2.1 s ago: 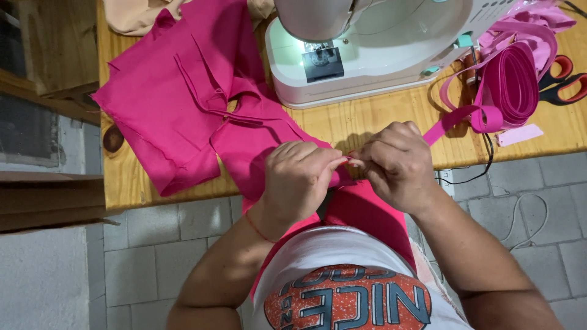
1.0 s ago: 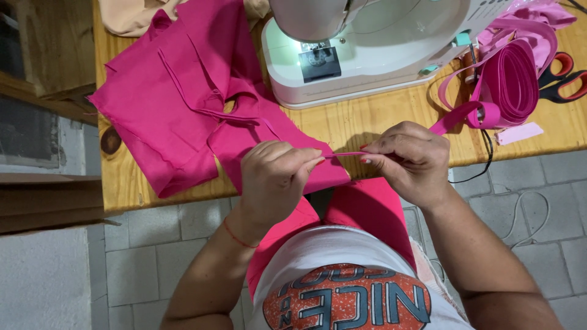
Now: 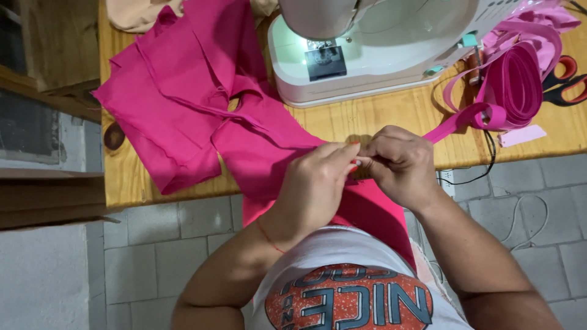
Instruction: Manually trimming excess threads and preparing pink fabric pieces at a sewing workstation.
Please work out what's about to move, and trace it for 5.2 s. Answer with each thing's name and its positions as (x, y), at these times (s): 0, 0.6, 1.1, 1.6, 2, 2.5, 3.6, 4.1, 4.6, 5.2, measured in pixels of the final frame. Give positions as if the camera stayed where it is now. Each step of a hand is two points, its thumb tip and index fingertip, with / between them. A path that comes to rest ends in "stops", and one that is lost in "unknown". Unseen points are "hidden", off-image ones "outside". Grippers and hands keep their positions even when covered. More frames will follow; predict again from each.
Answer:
magenta fabric strip: (358, 159) (360, 155) (359, 158) (357, 158) (356, 156) (357, 158) (344, 147) (359, 148) (356, 152) (357, 160)
left hand: (350, 167)/(359, 149) (340, 163)/(339, 152) (340, 161)/(345, 155) (344, 161)/(346, 161) (342, 153)/(345, 162) (341, 157)/(351, 163) (317, 148)/(320, 149) (344, 163)/(355, 129) (345, 150)/(347, 157) (342, 161)/(350, 167)
right hand: (355, 156)/(363, 160) (359, 161)/(374, 145) (360, 161)/(370, 149) (359, 154)/(369, 156) (359, 148)/(360, 149) (379, 153)/(369, 161) (362, 147)/(370, 146) (362, 148)/(368, 150) (362, 149)/(368, 155) (361, 152)/(366, 158)

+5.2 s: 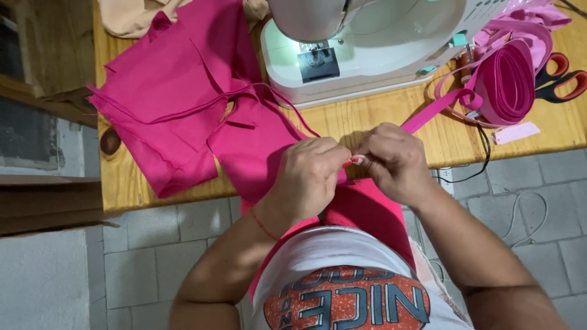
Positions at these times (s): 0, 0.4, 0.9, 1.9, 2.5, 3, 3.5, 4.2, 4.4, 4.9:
magenta fabric strip: (352, 159) (351, 149) (346, 150) (347, 151) (350, 161) (358, 150) (355, 150) (354, 154) (350, 156) (352, 148)
left hand: (337, 161)/(345, 167) (316, 153)/(324, 160) (319, 150)/(324, 157) (336, 165)/(340, 129) (338, 156)/(342, 165) (334, 153)/(338, 156) (336, 151)/(344, 150) (344, 157)/(346, 158) (345, 155)/(344, 158) (328, 151)/(335, 153)
right hand: (356, 152)/(361, 158) (352, 155)/(362, 137) (354, 154)/(360, 144) (356, 151)/(366, 154) (357, 155)/(360, 159) (351, 157)/(361, 141) (356, 153)/(366, 145) (358, 153)/(365, 154) (352, 158)/(357, 161) (359, 152)/(367, 145)

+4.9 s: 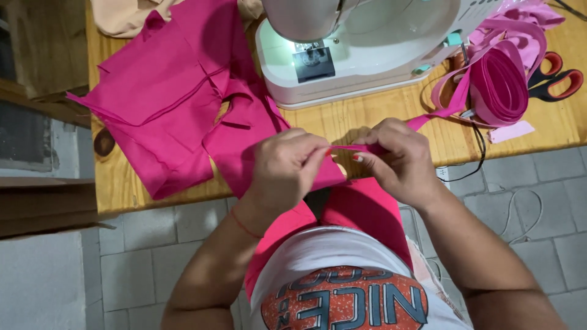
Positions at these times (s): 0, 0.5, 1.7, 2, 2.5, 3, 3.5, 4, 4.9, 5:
magenta fabric strip: (347, 148) (343, 147) (351, 151) (351, 152) (353, 159) (351, 152) (347, 152) (347, 150) (359, 153) (359, 153)
left hand: (323, 151)/(330, 153) (338, 169)/(333, 125) (336, 157)/(344, 154) (341, 156)/(346, 153) (343, 161)/(345, 168) (327, 155)/(331, 159) (329, 152)/(331, 157) (332, 152)/(336, 150) (344, 158)/(345, 151) (344, 158)/(347, 152)
right hand: (354, 151)/(362, 144) (346, 148)/(354, 142) (348, 151)/(355, 149) (349, 152)/(356, 151) (354, 155)/(361, 157) (351, 154)/(361, 145) (353, 154)/(361, 147) (353, 150)/(362, 150) (351, 156)/(360, 140) (355, 157)/(365, 143)

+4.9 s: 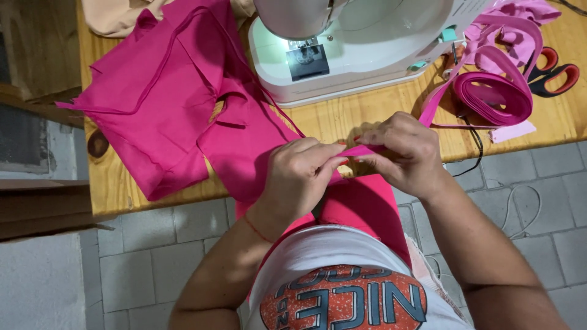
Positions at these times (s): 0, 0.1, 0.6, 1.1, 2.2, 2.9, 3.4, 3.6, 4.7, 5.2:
magenta fabric strip: (356, 151) (356, 151) (353, 150) (350, 153) (349, 154) (357, 146) (349, 148) (349, 148) (340, 145) (361, 155)
left hand: (341, 157)/(342, 149) (341, 157)/(343, 150) (341, 153)/(347, 151) (341, 150)/(348, 151) (346, 157)/(349, 150) (322, 150)/(328, 153) (329, 153)/(332, 156) (329, 152)/(332, 156) (340, 180)/(375, 143) (349, 159)/(345, 164)
right hand: (348, 155)/(357, 139) (352, 156)/(362, 141) (354, 151)/(365, 147) (351, 156)/(360, 159) (350, 155)/(358, 149) (364, 147)/(373, 135) (361, 151)/(368, 137) (359, 151)/(368, 139) (360, 144)/(381, 149) (376, 148)/(370, 148)

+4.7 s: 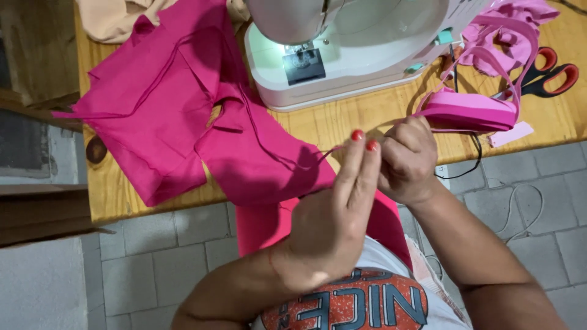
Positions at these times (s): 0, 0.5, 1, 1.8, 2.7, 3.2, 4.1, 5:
magenta fabric strip: (338, 148) (358, 158) (351, 157) (362, 130) (379, 111) (364, 111) (349, 134) (341, 148)
roll of pink binding tape: (470, 110) (470, 110) (470, 110) (457, 104) outside (488, 1) (502, 32) (502, 32)
left hand: (338, 183)/(372, 146) (346, 162)/(343, 167) (334, 160)/(347, 157) (295, 153)/(294, 148) (278, 138)/(285, 132) (310, 147)/(312, 149) (291, 148)/(294, 150) (314, 157)/(303, 182)
right hand: (357, 148)/(379, 152) (374, 151)/(367, 151) (347, 157)/(353, 149) (421, 124)/(455, 73) outside (510, 2)/outside (432, 115)/(414, 108) (400, 130)/(385, 121)

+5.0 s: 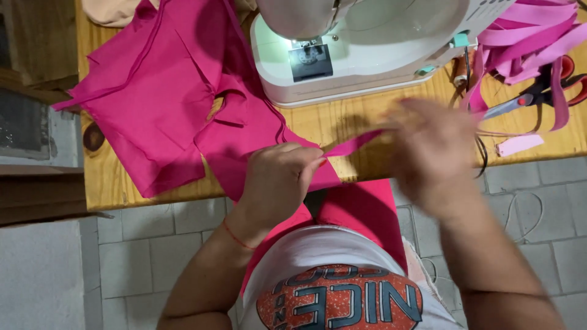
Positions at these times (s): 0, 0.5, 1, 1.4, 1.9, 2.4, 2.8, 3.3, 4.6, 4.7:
magenta fabric strip: (347, 148) (339, 158) (343, 158) (344, 159) (343, 159) (345, 161) (342, 148) (341, 149) (357, 155) (358, 157)
left hand: (319, 156)/(306, 180) (318, 160)/(325, 161) (332, 161)/(340, 156) (333, 161)/(340, 161) (332, 161)/(337, 164) (337, 168)/(341, 169) (322, 154)/(328, 152) (304, 161)/(316, 114) (349, 158)/(349, 154) (348, 157)/(349, 155)
right hand: (409, 133)/(395, 123) (332, 166)/(334, 148) (343, 161)/(348, 152) (345, 160)/(351, 159) (347, 159)/(353, 162) (348, 153)/(357, 161) (353, 150)/(360, 147) (358, 148)/(363, 147) (360, 157)/(370, 153) (359, 159)/(370, 156)

